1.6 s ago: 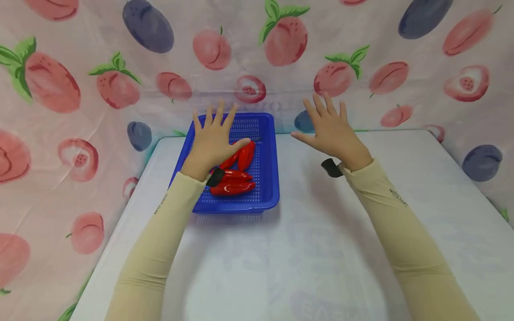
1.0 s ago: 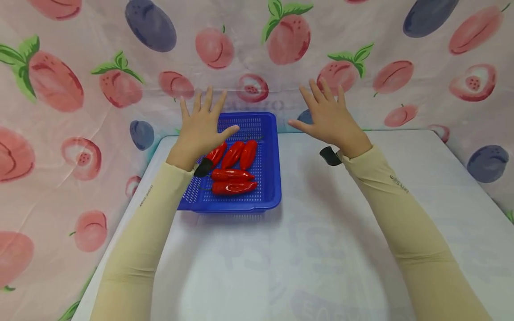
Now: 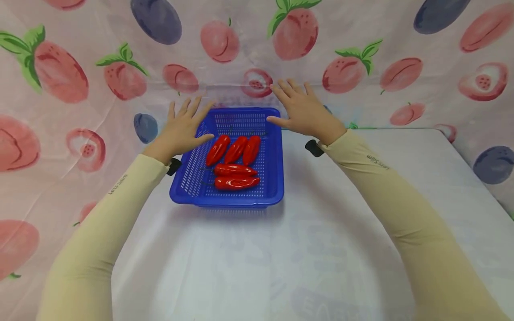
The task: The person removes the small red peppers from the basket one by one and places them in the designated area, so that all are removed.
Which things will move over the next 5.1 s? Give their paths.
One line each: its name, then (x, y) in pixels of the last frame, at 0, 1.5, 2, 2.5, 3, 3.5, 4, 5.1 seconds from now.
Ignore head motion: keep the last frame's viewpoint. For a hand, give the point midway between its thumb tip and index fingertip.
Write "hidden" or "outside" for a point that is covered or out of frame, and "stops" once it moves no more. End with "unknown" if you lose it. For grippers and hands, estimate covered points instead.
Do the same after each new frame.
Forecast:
left hand: (214, 119) (191, 157) stops

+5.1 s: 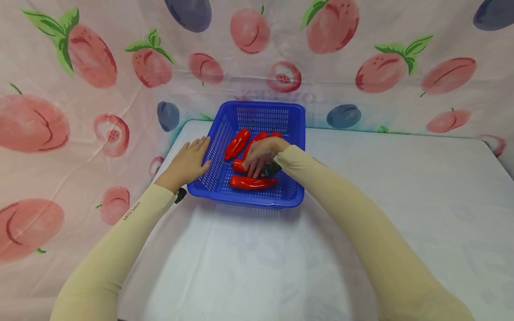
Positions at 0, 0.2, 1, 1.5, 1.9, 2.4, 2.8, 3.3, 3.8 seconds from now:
small red pepper: (253, 184) (251, 186) (247, 191) (246, 192) (247, 192) (243, 190) stops
right hand: (246, 170) (245, 173) (246, 182) (244, 187) (244, 188) (240, 186) (236, 184) (238, 188) (239, 190)

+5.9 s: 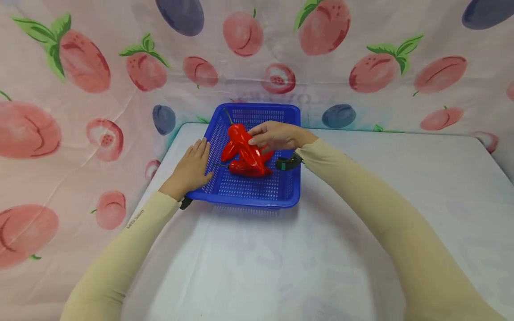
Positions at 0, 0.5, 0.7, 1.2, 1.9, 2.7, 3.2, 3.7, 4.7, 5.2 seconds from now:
small red pepper: (247, 149) (259, 137) (266, 134) (276, 132) (300, 129) (327, 135) (329, 139) (328, 144) (320, 149) (319, 148)
right hand: (248, 143) (261, 132) (269, 129) (278, 125) (301, 122) (330, 129) (331, 134) (329, 140) (325, 147) (325, 148)

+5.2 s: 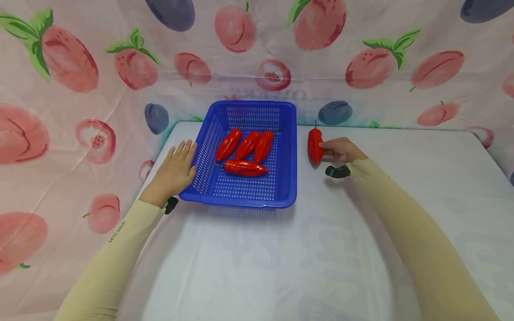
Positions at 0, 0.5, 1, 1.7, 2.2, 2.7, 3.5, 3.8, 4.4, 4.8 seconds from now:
small red pepper: (315, 146) (313, 146) (310, 150) (314, 150) (316, 151) (316, 151) (307, 157) stops
right hand: (321, 146) (321, 146) (318, 151) (323, 151) (321, 152) (322, 151) (330, 149) (331, 142) (317, 123) (294, 121)

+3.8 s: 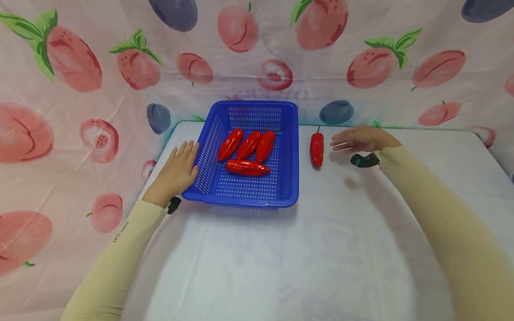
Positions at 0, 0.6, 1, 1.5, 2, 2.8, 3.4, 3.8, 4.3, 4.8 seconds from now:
small red pepper: (247, 168) (247, 168) (247, 168) (247, 168) (247, 168) (247, 168) (247, 168) (245, 170) (242, 176) (241, 179)
right hand: (333, 141) (319, 123) (296, 120) (267, 125) (251, 136) (243, 153) (243, 156) (241, 162) (238, 168) (239, 171)

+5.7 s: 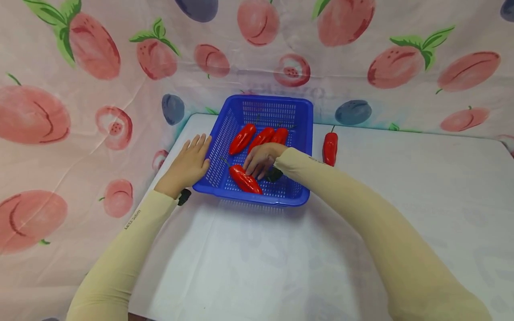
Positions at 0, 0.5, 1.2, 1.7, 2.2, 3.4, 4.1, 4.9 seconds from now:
right hand: (247, 174) (247, 175) (247, 177) (252, 181) (253, 182) (249, 184) (248, 185) (242, 183)

